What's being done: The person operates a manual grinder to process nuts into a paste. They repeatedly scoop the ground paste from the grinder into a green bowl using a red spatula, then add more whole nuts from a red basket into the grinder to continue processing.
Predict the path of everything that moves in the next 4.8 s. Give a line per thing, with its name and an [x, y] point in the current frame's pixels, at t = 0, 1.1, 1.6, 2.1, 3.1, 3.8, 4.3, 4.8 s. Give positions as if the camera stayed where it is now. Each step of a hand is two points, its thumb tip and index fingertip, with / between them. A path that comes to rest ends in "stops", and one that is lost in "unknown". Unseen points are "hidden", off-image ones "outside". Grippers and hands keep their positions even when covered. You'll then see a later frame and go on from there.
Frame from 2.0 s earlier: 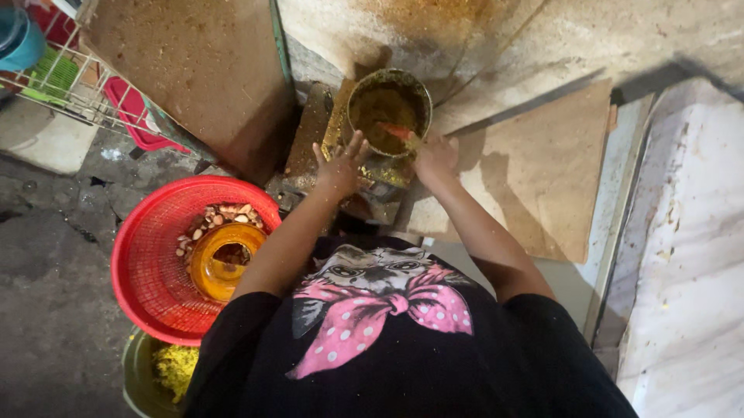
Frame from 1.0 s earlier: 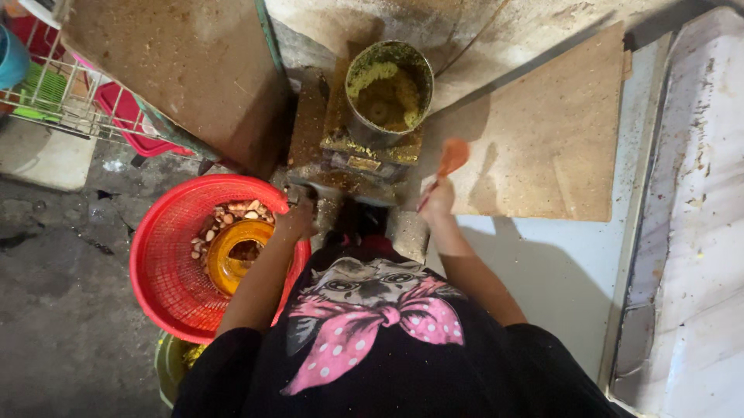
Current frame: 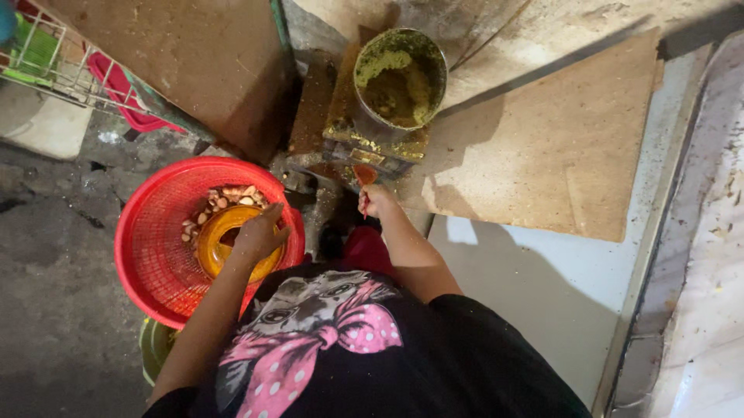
red plastic spatula: [365, 181] [372, 101] [377, 94] [382, 109] [379, 107] [370, 81] [213, 190] [163, 300]
left hand: [288, 230]/[279, 204] [369, 147]/[330, 95] [374, 143]/[329, 93] [378, 147]/[325, 90] [379, 143]/[328, 83] [291, 114]/[304, 104] [176, 267]/[193, 226] outside/[193, 398]
right hand: [356, 185]/[359, 189] [377, 104]/[377, 108] [368, 94]/[377, 88] [392, 117]/[393, 107] [383, 118]/[378, 99] [380, 101]/[376, 88] [230, 198]/[224, 195] [188, 294]/[159, 289]

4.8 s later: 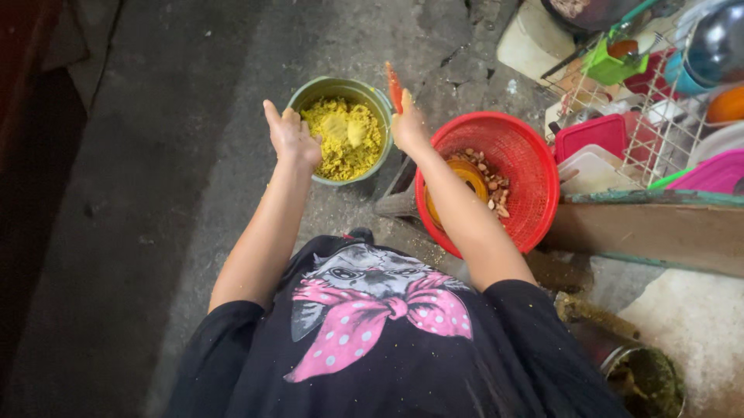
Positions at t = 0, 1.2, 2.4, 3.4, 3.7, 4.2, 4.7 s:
red plastic spatula: [395, 91] [645, 389] hidden [606, 379] [625, 380] [518, 206] [436, 112]
left hand: [265, 102]/[291, 110] [593, 340]/[608, 292] [557, 343]/[608, 309] [614, 327]/[623, 300] [623, 298]/[620, 278] [408, 139]/[391, 124] [312, 144]/[291, 139]
right hand: [397, 115]/[406, 87] [635, 410]/[649, 398] [552, 344]/[551, 345] [613, 391]/[602, 392] [635, 392]/[622, 387] [533, 210]/[531, 217] [437, 143]/[445, 122]

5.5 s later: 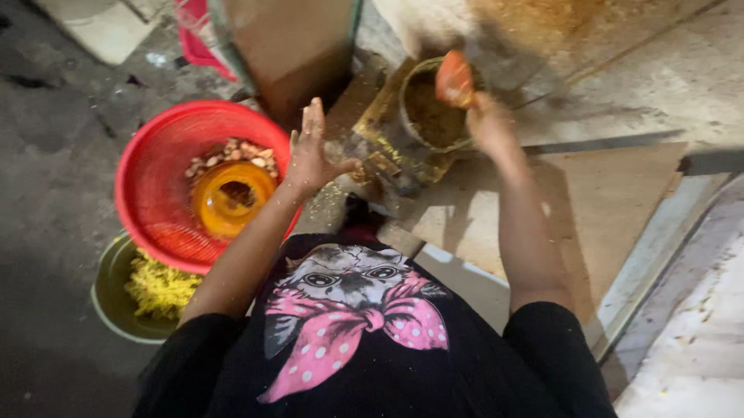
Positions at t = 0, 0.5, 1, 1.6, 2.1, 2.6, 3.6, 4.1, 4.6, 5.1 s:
red plastic spatula: [457, 85] [455, 127] [454, 141] hidden hidden [418, 131] [267, 134] [96, 192] [155, 169] [481, 141]
left hand: [357, 168]/[313, 100] [390, 176]/[362, 105] [390, 178]/[361, 109] [394, 170]/[362, 99] [394, 171]/[364, 102] [397, 168]/[366, 103] [200, 174]/[157, 165] [25, 340]/[21, 340] [81, 223]/[76, 216] [298, 133]/[283, 110]
right hand: [470, 107]/[471, 99] [429, 142]/[433, 145] [419, 155]/[422, 157] [387, 146]/[387, 152] [392, 136]/[393, 140] [423, 135]/[429, 144] [268, 132]/[285, 126] [136, 194]/[117, 179] [183, 178]/[184, 180] [467, 156]/[466, 161]

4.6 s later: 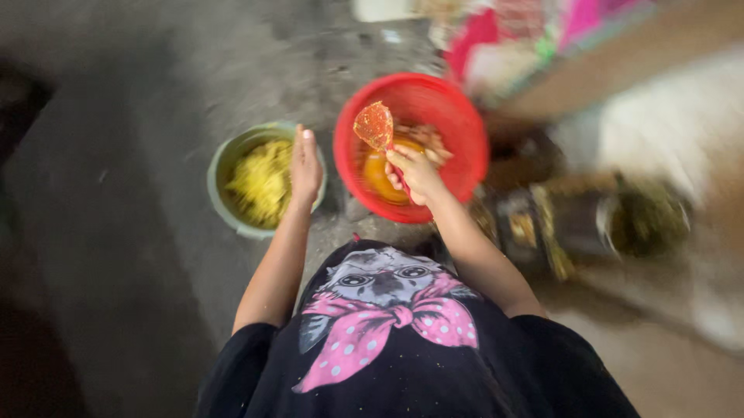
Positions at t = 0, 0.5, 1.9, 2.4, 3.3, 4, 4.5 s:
red plastic spatula: [379, 135] [634, 294] [590, 258] hidden hidden hidden [578, 249]
left hand: [306, 134]/[298, 125] [504, 184]/[498, 159] [569, 264]/[562, 238] [568, 266]/[579, 222] [569, 266]/[576, 224] [571, 265]/[579, 219] [545, 258]/[550, 224]
right hand: [391, 153]/[388, 155] [611, 297]/[607, 300] [583, 254]/[573, 251] [562, 246]/[556, 244] [535, 274]/[538, 276] [526, 236]/[526, 240] [559, 249]/[567, 252]

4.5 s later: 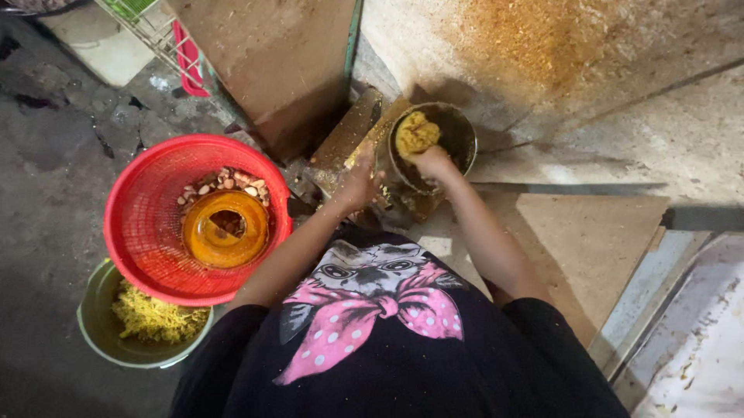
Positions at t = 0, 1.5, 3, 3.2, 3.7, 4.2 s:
red plastic spatula: [418, 146] [133, 207] hidden [475, 133] [473, 149] hidden
left hand: [382, 176]/[368, 145] [177, 389]/[158, 405] [433, 187]/[411, 111] [429, 189]/[402, 113] stops
right hand: [404, 156]/[416, 154] [172, 228]/[148, 197] [467, 144]/[466, 142] [452, 145]/[456, 144] [450, 168]/[448, 159] [405, 163]/[408, 163]

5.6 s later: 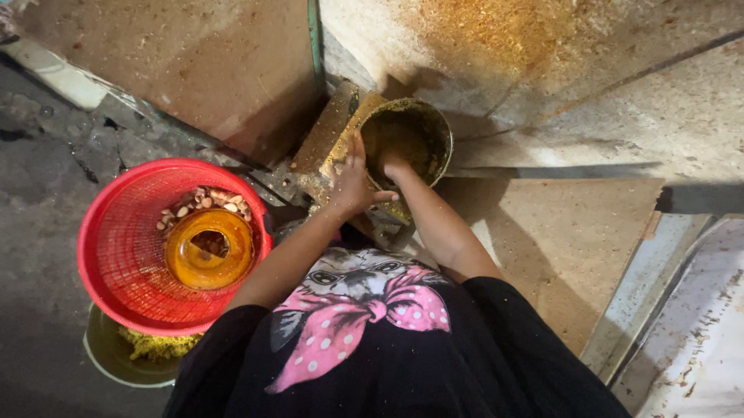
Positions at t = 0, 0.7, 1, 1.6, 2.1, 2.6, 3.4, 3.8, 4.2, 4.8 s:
red plastic spatula: hidden [387, 161] [409, 137] [229, 159] [59, 227] [191, 178] [399, 153] [388, 153] [379, 153] [368, 154]
left hand: [396, 201]/[352, 134] [379, 192]/[331, 137] [332, 149]/[307, 126] [185, 180]/[184, 172] outside [105, 200]/[101, 191] [363, 182]/[343, 132] [351, 178]/[351, 137] [310, 151]/[297, 128] [318, 142]/[305, 117]
right hand: [368, 163]/[371, 162] [392, 168]/[397, 174] [419, 149]/[421, 150] [237, 164]/[245, 165] [112, 236]/[81, 211] [215, 198]/[207, 174] [402, 152]/[411, 150] [393, 161]/[403, 157] [368, 181]/[373, 180] [364, 161]/[370, 159]

